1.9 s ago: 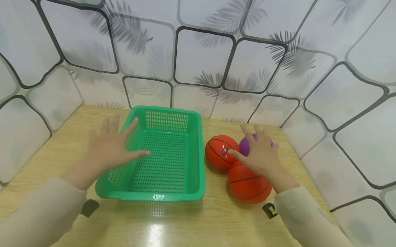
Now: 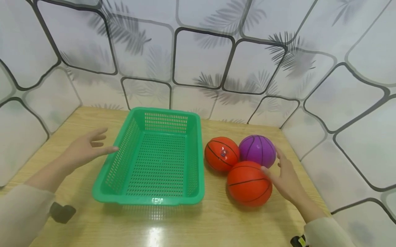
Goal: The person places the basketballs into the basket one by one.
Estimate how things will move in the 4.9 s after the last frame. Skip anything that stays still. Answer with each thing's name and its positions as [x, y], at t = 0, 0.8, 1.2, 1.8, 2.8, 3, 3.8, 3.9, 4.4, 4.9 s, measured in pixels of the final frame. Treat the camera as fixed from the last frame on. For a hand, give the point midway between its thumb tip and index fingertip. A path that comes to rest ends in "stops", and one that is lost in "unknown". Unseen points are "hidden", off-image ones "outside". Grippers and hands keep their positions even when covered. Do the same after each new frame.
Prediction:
orange basketball: [249, 184] [249, 184] [249, 185] [250, 187] [253, 157] [247, 152] [217, 139] [214, 137] [193, 131] [175, 123]
left hand: [112, 138] [116, 146] stops
right hand: [268, 155] [263, 170] [258, 172] [259, 175] [265, 151] [258, 147] [229, 133] [225, 132] [203, 125] [182, 116]

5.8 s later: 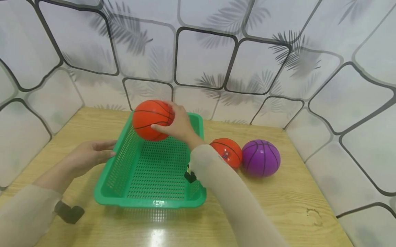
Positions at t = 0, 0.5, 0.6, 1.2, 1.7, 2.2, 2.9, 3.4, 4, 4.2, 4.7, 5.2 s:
orange basketball: [153, 121] [152, 127] [151, 129] [151, 134] stops
right hand: [158, 113] [154, 120] [154, 121] [152, 125] [153, 121] [160, 112] [176, 111] [196, 118] [218, 122] [225, 123] [247, 128] [260, 139]

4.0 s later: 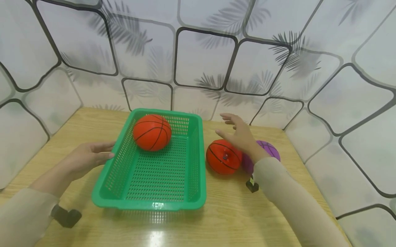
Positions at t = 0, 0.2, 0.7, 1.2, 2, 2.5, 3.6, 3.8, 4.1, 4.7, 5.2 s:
purple basketball: [262, 155] [262, 155] [262, 155] [262, 155] [261, 159] [262, 160] [268, 134] [264, 129] [256, 122] [235, 109] [205, 105]
right hand: [218, 123] [225, 124] [247, 129] [260, 141] [266, 155] [267, 155] [273, 130] [271, 125] [264, 117] [242, 104] [213, 99]

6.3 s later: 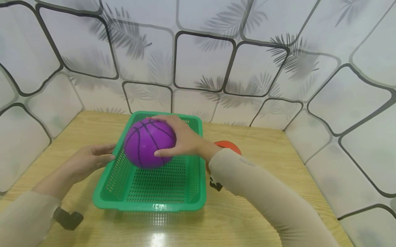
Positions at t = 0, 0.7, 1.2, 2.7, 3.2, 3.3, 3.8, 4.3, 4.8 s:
purple basketball: [150, 143] [141, 166] [139, 176] stops
right hand: [154, 136] [143, 159] [139, 170] [159, 145] [181, 130] [186, 128] [208, 123] [223, 129] [227, 144]

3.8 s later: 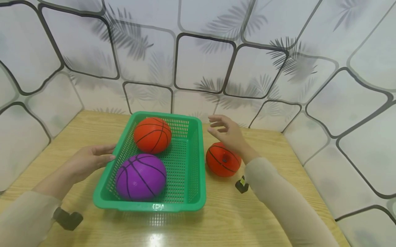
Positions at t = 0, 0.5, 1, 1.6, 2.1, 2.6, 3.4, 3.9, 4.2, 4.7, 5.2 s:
orange basketball with blue logo: [223, 160] [223, 160] [223, 160] [223, 159] [225, 159] [229, 152] [222, 129] [200, 130] [190, 135] [180, 143] [176, 148]
right hand: [209, 123] [223, 130] [227, 145] [229, 155] [230, 155] [234, 148] [229, 126] [206, 126] [196, 130] [183, 138] [178, 144]

